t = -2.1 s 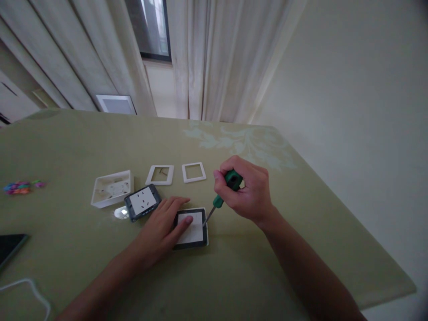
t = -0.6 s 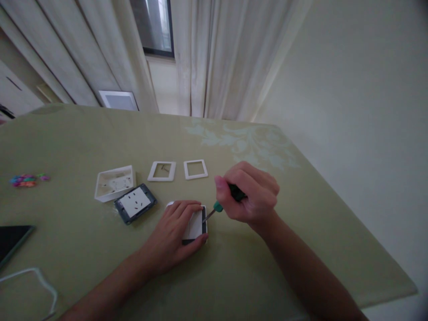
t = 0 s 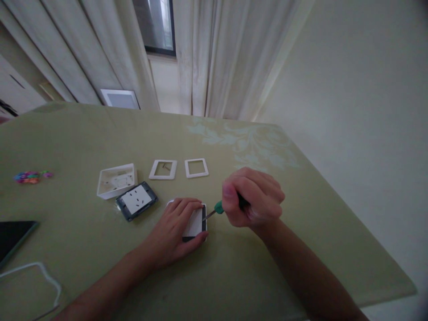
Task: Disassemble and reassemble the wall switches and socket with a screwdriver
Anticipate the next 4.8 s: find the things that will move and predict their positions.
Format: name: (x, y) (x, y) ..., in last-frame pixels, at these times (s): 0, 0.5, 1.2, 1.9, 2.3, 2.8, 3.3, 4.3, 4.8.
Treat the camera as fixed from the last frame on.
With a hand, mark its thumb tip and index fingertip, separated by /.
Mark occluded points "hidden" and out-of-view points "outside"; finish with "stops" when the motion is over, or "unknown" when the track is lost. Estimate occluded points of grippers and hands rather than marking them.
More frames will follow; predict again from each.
green-handled screwdriver: (221, 206) (218, 225) (241, 229) (241, 218) (246, 216) (244, 223) (232, 231) (242, 191) (209, 194)
dark switch module in white box: (190, 220) (181, 237) (173, 258) (186, 257) (189, 265) (189, 265) (192, 246) (196, 243) (200, 241)
white rocker cover: (196, 222) (192, 223) (194, 223) (195, 223) (189, 216) (182, 207) (174, 198) (174, 198) (179, 197)
white rocker cover: (187, 228) hidden hidden hidden (182, 259) (182, 259) (185, 255) (190, 249) (180, 222)
left hand: (205, 232)/(206, 210) (200, 227)/(204, 212) (198, 220)/(203, 211) (204, 223)/(203, 210) (189, 201)/(185, 190) (189, 201)/(192, 196) (199, 212)/(207, 203) (199, 209)/(199, 215) (189, 200)/(186, 198)
right hand: (225, 184)/(228, 198) (213, 204)/(223, 217) (272, 217)/(255, 224) (267, 199)/(254, 211) (273, 198)/(260, 209) (270, 211)/(263, 215) (245, 221)/(245, 227) (258, 196)/(255, 199) (195, 211)/(199, 198)

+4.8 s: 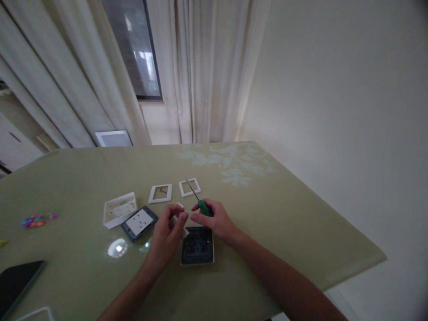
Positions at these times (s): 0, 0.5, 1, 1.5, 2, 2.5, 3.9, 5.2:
green-handled screwdriver: (201, 204) (210, 206) (212, 205) (208, 209) (208, 210) (213, 193) (200, 192) (201, 192)
dark switch module in white box: (198, 245) (198, 245) (198, 245) (198, 245) (198, 245) (198, 245) (191, 233) (191, 231)
white rocker cover: (177, 213) (181, 213) (184, 212) (188, 213) (192, 211) (188, 209) (186, 205) (186, 205)
white rocker cover: (179, 226) (198, 213) (203, 205) (197, 211) (198, 209) (196, 206) stops
left hand: (186, 212)/(182, 213) (183, 218)/(186, 205) (173, 224)/(185, 210) (183, 218)/(189, 217) (189, 224)/(197, 215) (190, 219)/(195, 212) (204, 246)/(198, 221) (204, 245)/(198, 217)
right hand: (191, 219)/(194, 209) (202, 213)/(209, 222) (205, 210)/(205, 218) (204, 216)/(210, 221) (203, 216)/(206, 217) (214, 196)/(209, 194) (191, 189)/(191, 191) (193, 190)/(194, 193)

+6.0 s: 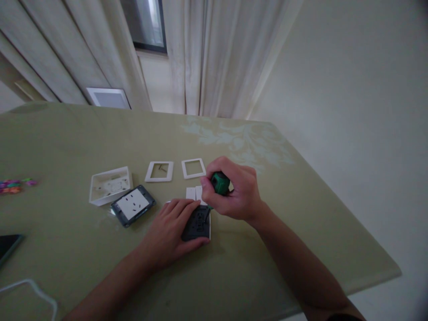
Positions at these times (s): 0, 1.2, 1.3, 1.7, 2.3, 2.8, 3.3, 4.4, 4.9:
green-handled screwdriver: (218, 186) (218, 196) (219, 198) (218, 205) (221, 206) (221, 204) (218, 209) (221, 208) (223, 203)
right hand: (206, 181)/(207, 184) (195, 200)/(214, 197) (198, 204)/(211, 200) (208, 208)/(216, 205) (220, 201)/(210, 190) (221, 201)/(217, 193) (221, 205)/(214, 199) (224, 200)/(212, 187) (225, 196)/(216, 189)

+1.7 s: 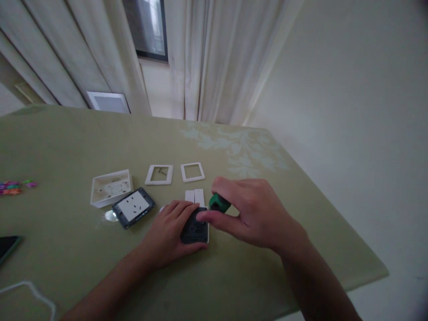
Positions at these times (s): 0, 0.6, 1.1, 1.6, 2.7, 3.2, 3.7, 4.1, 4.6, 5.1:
green-handled screwdriver: (217, 204) (219, 205) (219, 203) (217, 207) (220, 207) (222, 202) (207, 231) (216, 217) (227, 204) (215, 211)
dark switch module in white box: (191, 226) (192, 224) (193, 224) (192, 224) (192, 225) (192, 224) (192, 224) (191, 224) (192, 225) (203, 231)
left hand: (203, 241)/(201, 209) (203, 242)/(201, 206) (204, 243)/(202, 206) (204, 243)/(201, 206) (203, 243)/(201, 206) (202, 241)/(201, 206) (201, 239)/(203, 211) (200, 241)/(203, 208) (188, 243)/(198, 205) (203, 253)/(209, 213)
right hand: (207, 207)/(215, 204) (219, 200)/(209, 190) (220, 200)/(216, 193) (220, 203)/(213, 198) (223, 199)/(211, 188) (223, 196)/(215, 189) (208, 229)/(202, 216) (208, 217)/(208, 215) (213, 210)/(213, 202) (201, 205)/(211, 210)

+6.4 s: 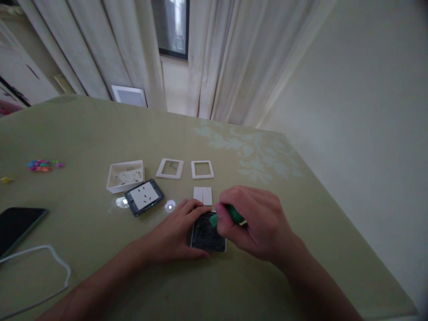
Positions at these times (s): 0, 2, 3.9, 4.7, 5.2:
green-handled screwdriver: (222, 216) (227, 217) (246, 215) (255, 242) (262, 259)
left hand: (207, 256)/(217, 212) (211, 255)/(218, 222) (211, 253)/(213, 206) (211, 248)/(209, 204) (212, 248)/(211, 204)
right hand: (219, 206)/(221, 214) (219, 216)/(224, 217) (259, 215)/(242, 194) unknown

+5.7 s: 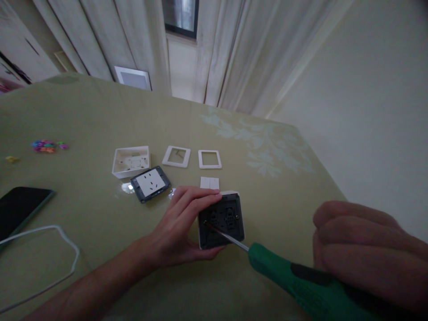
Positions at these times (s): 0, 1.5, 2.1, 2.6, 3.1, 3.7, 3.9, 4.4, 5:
green-handled screwdriver: (284, 272) (242, 213) (243, 210) (246, 211) (277, 213) (265, 205) (265, 209) (265, 209) (273, 212)
right hand: (287, 277)/(290, 262) (243, 222)/(231, 206) (246, 215)/(232, 201) (242, 215)/(232, 201) (271, 198)/(267, 199) (261, 193)/(257, 192) (258, 202)/(256, 193) (269, 209)/(254, 195) (273, 211)/(258, 199)

